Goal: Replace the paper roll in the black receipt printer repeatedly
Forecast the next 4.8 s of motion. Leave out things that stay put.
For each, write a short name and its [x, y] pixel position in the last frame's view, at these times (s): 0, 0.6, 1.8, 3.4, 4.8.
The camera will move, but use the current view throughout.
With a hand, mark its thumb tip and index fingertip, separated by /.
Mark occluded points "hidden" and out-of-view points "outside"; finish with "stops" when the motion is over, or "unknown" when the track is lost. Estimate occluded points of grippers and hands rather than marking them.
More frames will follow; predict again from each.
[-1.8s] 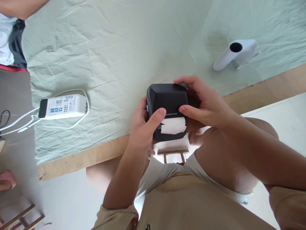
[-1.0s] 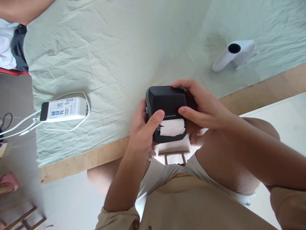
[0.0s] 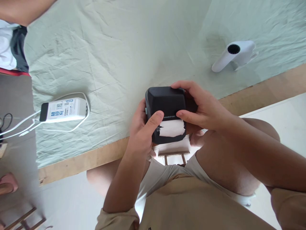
white paper roll with narrow core: hidden hidden hidden [168, 108] [194, 82]
left hand: [164, 104]/[160, 98] [152, 99]/[159, 100] [151, 99]/[156, 103] [152, 95]/[159, 99] [152, 96]/[159, 99]
right hand: [173, 114]/[167, 90] [174, 112]/[167, 90] [172, 121]/[165, 90] [171, 108]/[166, 102] [215, 68]/[227, 33]

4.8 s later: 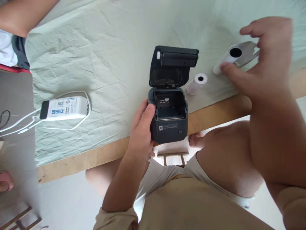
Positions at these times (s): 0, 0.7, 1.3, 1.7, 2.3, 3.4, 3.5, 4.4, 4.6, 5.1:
thin paper roll with wide black core: [228, 60] [224, 67] [219, 71] [219, 69] [219, 72] [188, 104] [176, 101] [169, 109] [170, 110] [172, 113]
right hand: [216, 70]/[230, 36] [216, 77]/[213, 57] [213, 80]/[209, 63] [213, 81]/[214, 55] [206, 80]/[205, 67] [181, 105]/[180, 93] [174, 105]/[171, 106] [169, 125]/[173, 125] [172, 120]/[176, 126] [195, 99]/[212, 67]

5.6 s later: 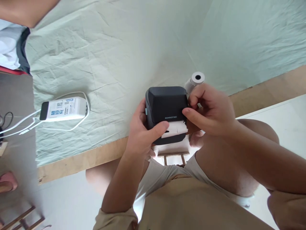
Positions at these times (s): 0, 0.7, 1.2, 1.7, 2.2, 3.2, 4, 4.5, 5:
white paper roll with narrow core: [195, 82] [195, 82] [195, 82] [195, 82] [195, 82] [195, 82] [193, 81] [193, 86] [182, 98]
thin paper roll with wide black core: hidden hidden hidden [170, 104] [167, 109] [229, 67] [221, 64] stops
left hand: [173, 121]/[157, 100] [146, 98]/[156, 101] [144, 101]/[153, 108] [145, 99]/[157, 102] [143, 98]/[155, 101] [153, 98]/[160, 100] [151, 98]/[157, 100] [151, 99]/[158, 102] [158, 99]/[159, 102]
right hand: [181, 109]/[195, 109] [177, 112]/[194, 111] [176, 120]/[198, 111] [191, 99]/[194, 104] [173, 97]/[170, 103] [205, 77]/[221, 64] [185, 90]/[182, 69] [192, 93]/[181, 74] [182, 102]/[184, 91]

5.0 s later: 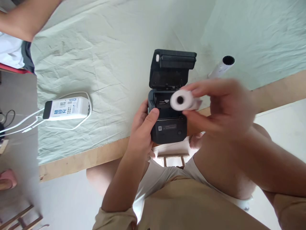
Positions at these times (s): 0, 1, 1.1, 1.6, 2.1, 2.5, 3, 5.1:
white paper roll with narrow core: [184, 100] [170, 112] [169, 115] [170, 115] hidden hidden hidden [207, 88]
left hand: [160, 101]/[161, 103] [160, 102]/[163, 105] [162, 104]/[162, 102] [172, 116]/[152, 90] [172, 121]/[152, 91] [168, 111]/[156, 94] [146, 100]/[159, 98] [154, 98]/[162, 100]
right hand: [184, 104]/[186, 94] [175, 115]/[174, 122] [173, 124]/[175, 130] [190, 110]/[192, 89] [184, 112]/[176, 85] [177, 114]/[173, 83] [177, 112]/[168, 89] [187, 97]/[195, 86]

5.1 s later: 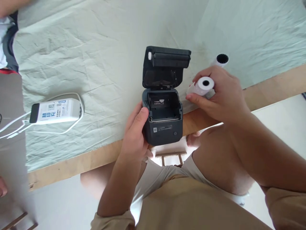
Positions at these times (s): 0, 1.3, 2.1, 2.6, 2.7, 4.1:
white paper roll with narrow core: [201, 88] [193, 85] stops
thin paper roll with wide black core: [219, 62] hidden [162, 115] [164, 113] hidden hidden
left hand: [148, 99]/[156, 101] [154, 102]/[157, 103] [154, 106]/[155, 104] [167, 115]/[154, 102] [167, 115]/[154, 102] [141, 101]/[150, 109]

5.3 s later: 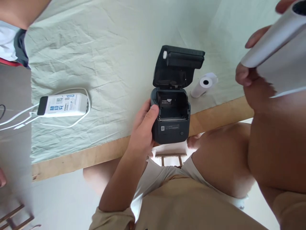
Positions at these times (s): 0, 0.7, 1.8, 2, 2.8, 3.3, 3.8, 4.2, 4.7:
white paper roll with narrow core: [202, 86] [202, 86] [175, 100] [180, 101] [172, 107] [173, 113] hidden hidden hidden
left hand: [159, 99]/[165, 102] [162, 98]/[163, 100] [164, 101]/[165, 101] [163, 100]/[164, 101] [163, 99]/[165, 104] [176, 119]/[163, 101] [176, 117]/[161, 99] [170, 107]/[163, 99] [155, 98]/[163, 99]

